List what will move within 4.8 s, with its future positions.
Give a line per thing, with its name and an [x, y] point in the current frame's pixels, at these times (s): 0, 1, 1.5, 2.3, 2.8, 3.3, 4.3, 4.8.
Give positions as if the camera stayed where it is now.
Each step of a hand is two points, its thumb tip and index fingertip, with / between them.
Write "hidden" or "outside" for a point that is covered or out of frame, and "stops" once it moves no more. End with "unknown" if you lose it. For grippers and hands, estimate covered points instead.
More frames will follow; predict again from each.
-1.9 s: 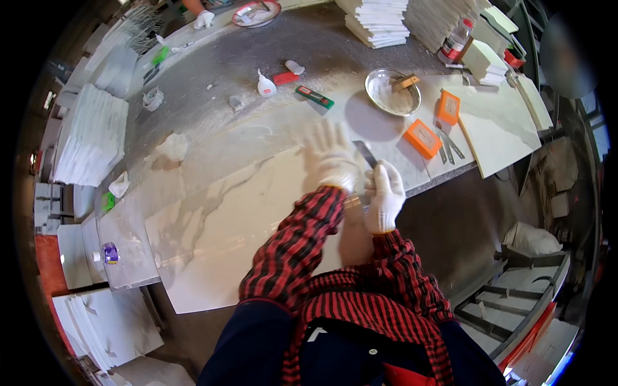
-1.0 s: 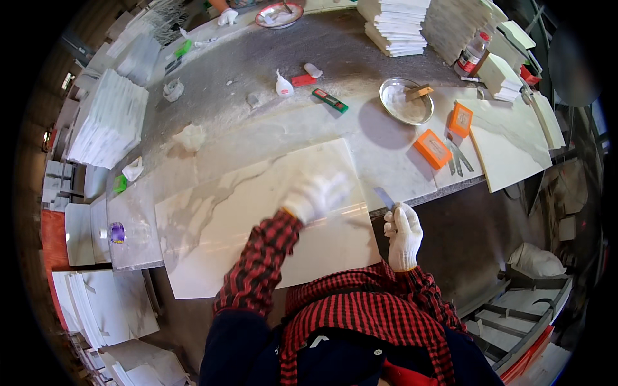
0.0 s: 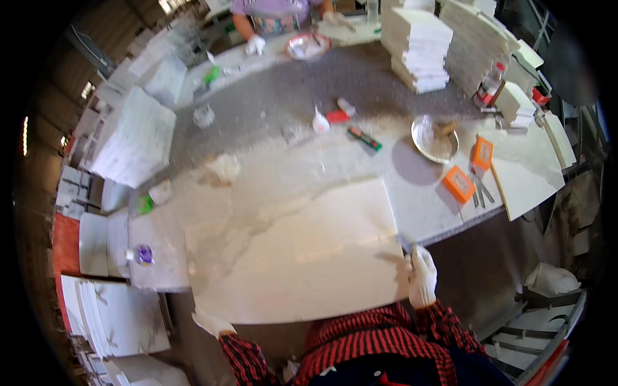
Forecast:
large white marble tile: [295, 259] [294, 255] [311, 274] [287, 271] [275, 265] [271, 242] [279, 245] [287, 243]
metal scraper blade: [406, 245] [410, 246] [440, 238] [337, 219] [326, 217] [323, 206] [417, 196] [403, 201]
left hand: [196, 306]/[194, 301] [278, 306]/[287, 297] [332, 311]/[335, 301] [318, 313]/[328, 304] [311, 315]/[319, 306] [293, 301]/[305, 300] [304, 315]/[305, 308] [335, 292]/[303, 281]
right hand: [417, 251]/[412, 248] [422, 252]/[416, 250] [452, 242]/[445, 239] [356, 216]/[350, 211] [334, 216]/[330, 212] [335, 208]/[333, 203] [433, 192]/[426, 190] [417, 199]/[414, 194]

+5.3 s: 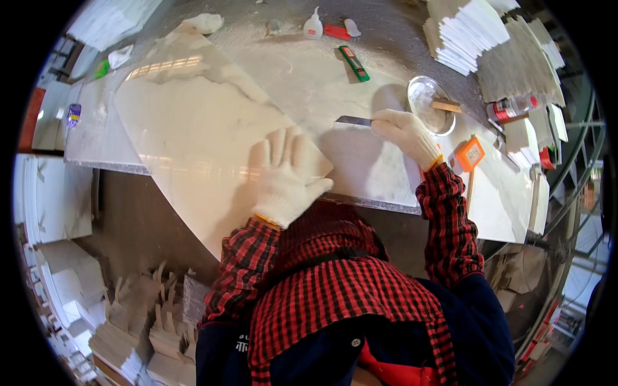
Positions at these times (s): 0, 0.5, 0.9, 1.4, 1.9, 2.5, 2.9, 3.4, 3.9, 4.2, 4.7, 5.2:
metal scraper blade: [355, 121] [303, 137] [296, 141] [303, 142] [310, 147] [322, 156] [325, 163] [326, 198] [383, 163] [365, 159] [296, 133] [305, 153]
left hand: [328, 182]/[303, 136] [315, 195]/[283, 149] [315, 189]/[286, 144] [316, 187]/[299, 148] [316, 185]/[302, 150] [316, 185]/[309, 157] [315, 185]/[312, 160] [333, 202]/[290, 163] [340, 195]/[324, 146] [353, 221]/[358, 200] [324, 217]/[319, 201] [304, 208]/[286, 184]
right hand: [379, 127]/[376, 125] [322, 123]/[309, 125] [312, 125]/[299, 126] [315, 131]/[305, 130] [322, 140]/[312, 140] [332, 154]/[323, 147] [338, 161]/[328, 154] [349, 206]/[338, 197] [399, 178]/[394, 167] [387, 164]/[379, 157] [314, 122]/[307, 120] [327, 144]/[306, 143]

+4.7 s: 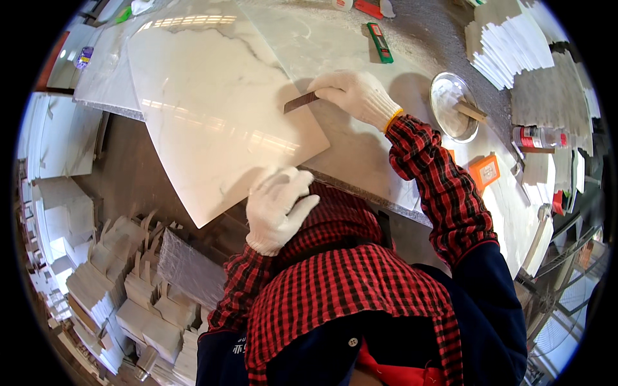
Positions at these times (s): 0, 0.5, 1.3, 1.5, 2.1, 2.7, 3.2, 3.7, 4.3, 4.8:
large white marble tile: [212, 101] [212, 101] [212, 101] [212, 101] [212, 101] [212, 101] [208, 94] [219, 83] [224, 94] [234, 106]
metal scraper blade: [301, 101] [306, 124] [345, 134] [332, 171] [351, 225] [340, 227] [315, 197] [314, 195] [262, 168] [295, 183]
left hand: [310, 196]/[307, 179] [293, 182]/[276, 153] [301, 179]/[287, 153] [314, 189]/[309, 154] [314, 172]/[318, 115] [297, 245]/[316, 223] [243, 171]/[249, 157] [185, 135]/[158, 114] [200, 169]/[215, 166] [227, 186]/[253, 183]
right hand: [323, 93]/[317, 90] [332, 119]/[309, 114] [369, 150]/[358, 136] [350, 192]/[343, 173] [346, 246]/[354, 231] [331, 249]/[342, 232] [309, 225]/[322, 204] [313, 217]/[308, 208] [272, 184]/[267, 182] [301, 203]/[294, 199]

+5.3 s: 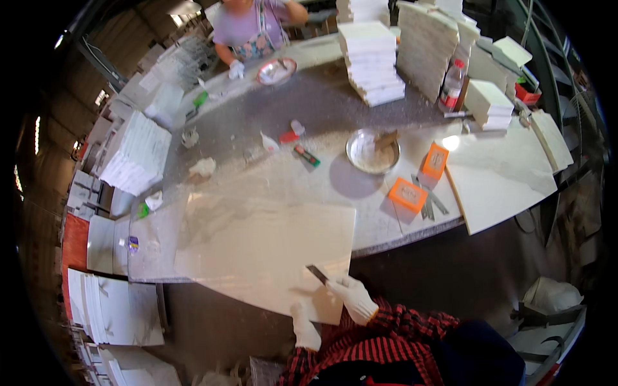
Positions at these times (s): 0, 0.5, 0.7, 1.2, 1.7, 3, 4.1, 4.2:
metal scraper blade: [318, 275] [319, 269] [322, 272] [328, 269] [331, 265] [373, 242] [391, 166] [391, 166]
left hand: [293, 304]/[309, 295] [307, 303]/[308, 307] [316, 318]/[314, 314] [174, 221]/[169, 219] [163, 237]/[166, 235] [305, 207]/[319, 183] [246, 208]/[244, 210] [246, 208]/[244, 210]
right hand: [328, 283]/[327, 285] [327, 281]/[331, 278] [329, 283]/[333, 279] [334, 281]/[337, 278] [339, 276]/[342, 275] [383, 248]/[379, 252] [404, 202]/[408, 185] [403, 204]/[407, 186]

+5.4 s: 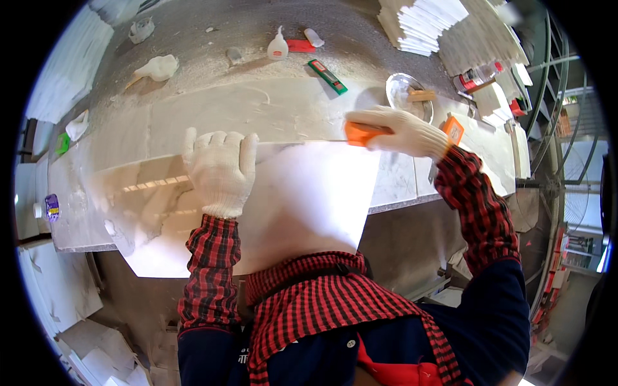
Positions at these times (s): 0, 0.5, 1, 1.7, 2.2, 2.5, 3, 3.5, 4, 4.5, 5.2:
large white marble tile: [241, 207] [241, 210] [244, 208] [241, 214] [238, 216] [238, 212] [247, 213] [247, 213] [241, 207] [231, 212] [210, 209]
orange sanding block: [365, 133] [320, 131] [355, 99] [317, 134] [271, 137] [334, 128] [431, 141] [419, 178] [421, 172] [337, 131] [266, 129]
left hand: [246, 137]/[238, 144] [245, 138]/[239, 144] [244, 134]/[236, 140] [244, 130]/[237, 142] [240, 132]/[234, 145] [244, 133]/[238, 143] [247, 132]/[237, 119] [387, 159]/[387, 123] [236, 139]/[228, 107] [127, 159]/[117, 144] [99, 194]/[106, 195]
right hand: [359, 146]/[337, 118] [333, 142]/[307, 120] [357, 108]/[341, 94] [334, 146]/[312, 119] [287, 142]/[271, 123] [336, 137]/[321, 113] [422, 156]/[429, 127] [413, 186]/[427, 166] [417, 183]/[426, 160] [337, 143]/[324, 112] [265, 147]/[248, 117]

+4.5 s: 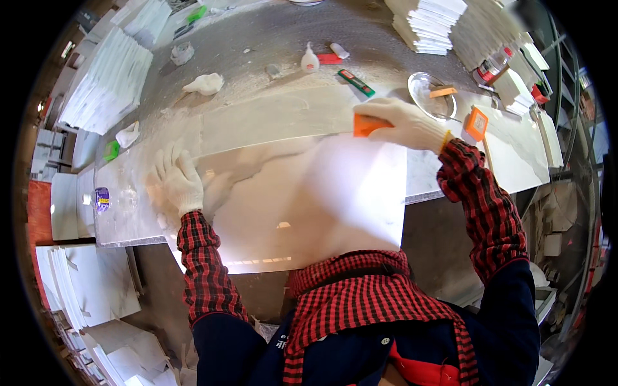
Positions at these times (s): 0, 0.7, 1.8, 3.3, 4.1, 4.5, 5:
large white marble tile: [280, 207] [260, 206] [285, 206] [303, 193] [303, 193] [303, 193] [298, 196]
orange sanding block: [372, 124] [316, 126] [393, 95] [429, 147] [434, 152] stops
left hand: [184, 156]/[175, 143] [153, 188]/[159, 191] [147, 189]/[153, 191] [341, 151]/[337, 118] [281, 131]/[281, 121] [219, 125]/[218, 124] [221, 122]/[217, 119]
right hand: [373, 135]/[359, 110] [311, 141]/[295, 117] [394, 113]/[384, 88] [424, 159]/[437, 139] [416, 227]/[427, 216] [411, 228]/[414, 218] [392, 233]/[384, 230]

